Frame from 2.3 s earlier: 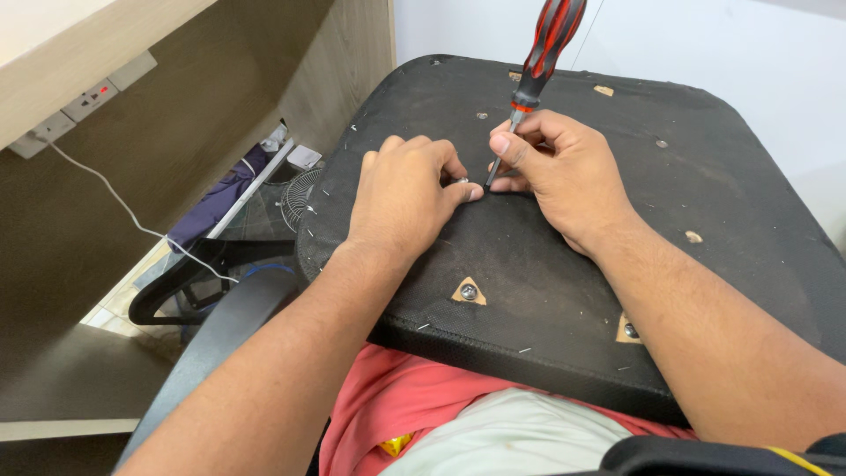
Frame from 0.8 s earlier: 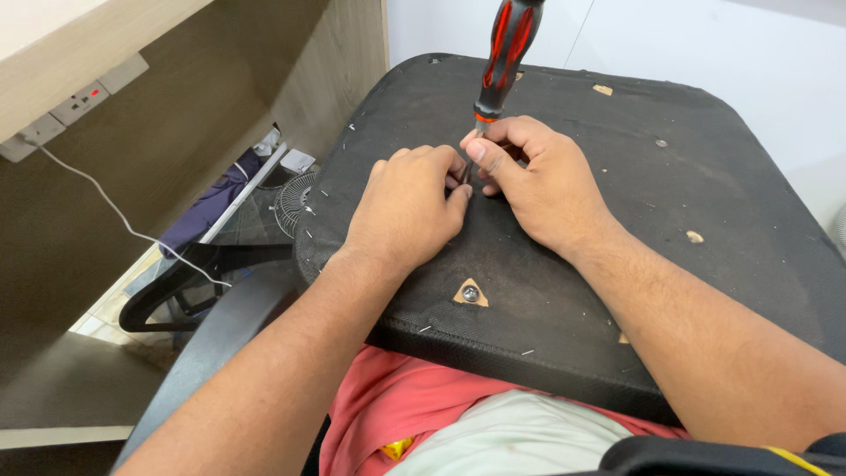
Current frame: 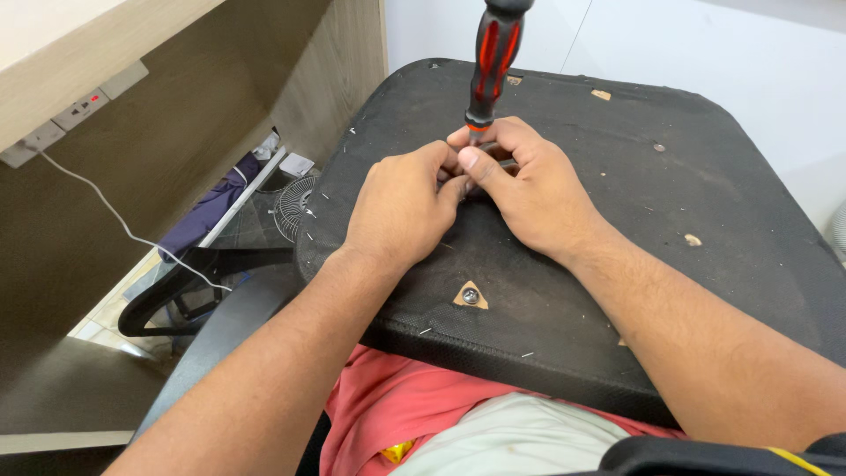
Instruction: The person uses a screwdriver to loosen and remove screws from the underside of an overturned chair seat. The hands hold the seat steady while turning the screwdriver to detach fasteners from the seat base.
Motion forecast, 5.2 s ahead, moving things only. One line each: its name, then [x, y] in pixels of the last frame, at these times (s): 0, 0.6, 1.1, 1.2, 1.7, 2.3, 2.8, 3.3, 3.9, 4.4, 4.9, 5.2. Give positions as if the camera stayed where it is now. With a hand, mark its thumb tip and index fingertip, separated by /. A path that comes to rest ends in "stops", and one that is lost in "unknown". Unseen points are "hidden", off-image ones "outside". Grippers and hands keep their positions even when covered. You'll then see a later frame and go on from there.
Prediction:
red and black screwdriver: [481, 108] [481, 102] [483, 104] [493, 108] [505, 103] [505, 110] [496, 106] [554, 95] [550, 98] [546, 100] stops
left hand: [464, 179]/[456, 176] [463, 179]/[460, 177] [465, 182]/[460, 174] [469, 192]/[458, 173] [458, 187]/[453, 166] [442, 183]/[442, 158] [437, 185]/[441, 154] [446, 195]/[459, 162] [453, 201]/[463, 164] [456, 207]/[467, 176] [452, 203]/[462, 174] [458, 210]/[466, 181]
right hand: [468, 154]/[462, 150] [469, 149]/[461, 141] [471, 151]/[467, 143] [470, 156]/[477, 155] [472, 153]/[466, 145] [468, 155]/[453, 153] [468, 157]/[466, 160] [507, 127]/[496, 144] [506, 135]/[496, 154] [501, 140]/[494, 158] stops

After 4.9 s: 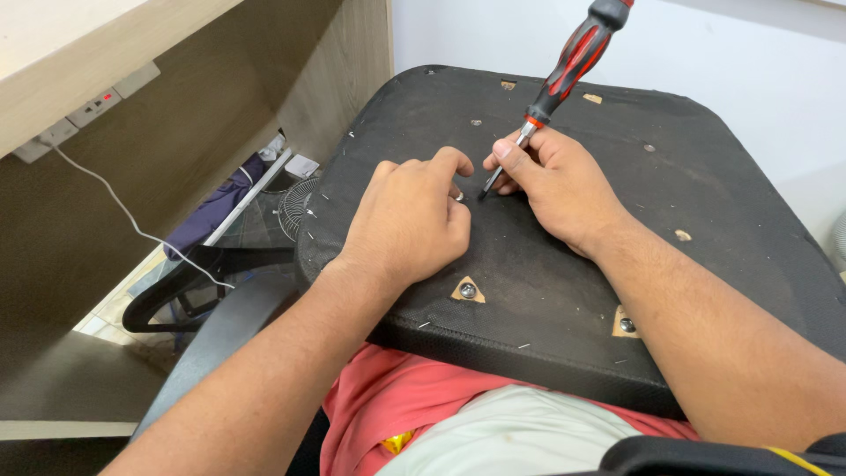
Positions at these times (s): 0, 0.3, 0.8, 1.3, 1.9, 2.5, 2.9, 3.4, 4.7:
red and black screwdriver: [545, 106] [541, 107] [511, 115] [510, 105] [484, 108] [483, 107] [468, 100] [481, 93] [471, 108]
left hand: [452, 206]/[463, 177] [458, 212]/[466, 184] [469, 195]/[456, 188] [466, 185]/[459, 177] [461, 188]/[456, 184] [457, 184]/[456, 181] [449, 191]/[450, 192] [452, 194]/[446, 183] [451, 197]/[442, 188]
right hand: [501, 145]/[494, 162] [500, 146]/[493, 163] [471, 157]/[473, 167] [485, 147]/[471, 154] [473, 152]/[464, 148] [467, 154]/[467, 152] [458, 150]/[444, 146] [467, 147]/[453, 150] [460, 167]/[465, 166]

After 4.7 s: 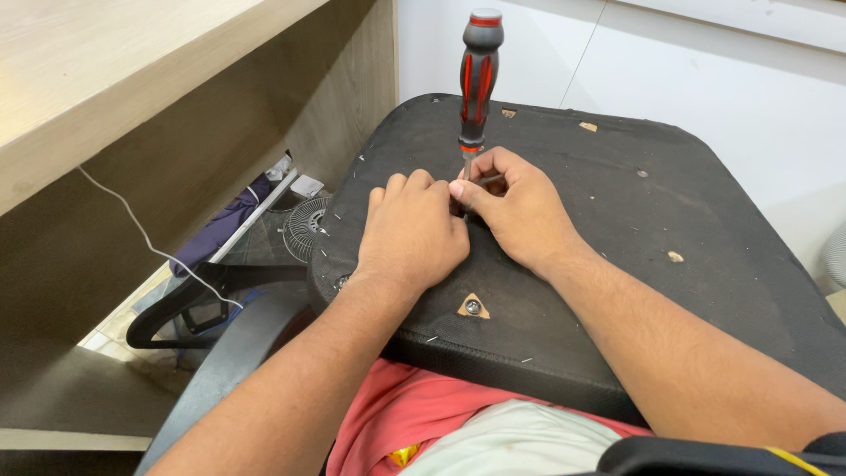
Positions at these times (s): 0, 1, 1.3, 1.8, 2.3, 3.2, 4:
red and black screwdriver: [472, 132] [496, 132] [504, 137] [514, 136] [526, 158] [500, 144] [511, 150]
right hand: [461, 186]/[466, 185] [471, 182]/[460, 183] [470, 185]/[455, 178] [472, 183]/[466, 190] [475, 199]/[466, 206] [465, 191]/[472, 195] [465, 197]/[465, 210]

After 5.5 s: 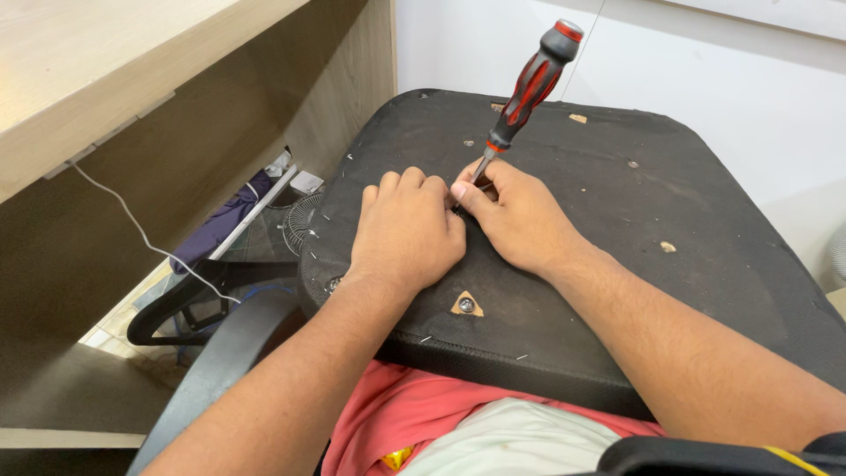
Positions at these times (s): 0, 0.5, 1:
right hand: [463, 189]/[462, 194] [460, 186]/[445, 188] [464, 192]/[472, 199]

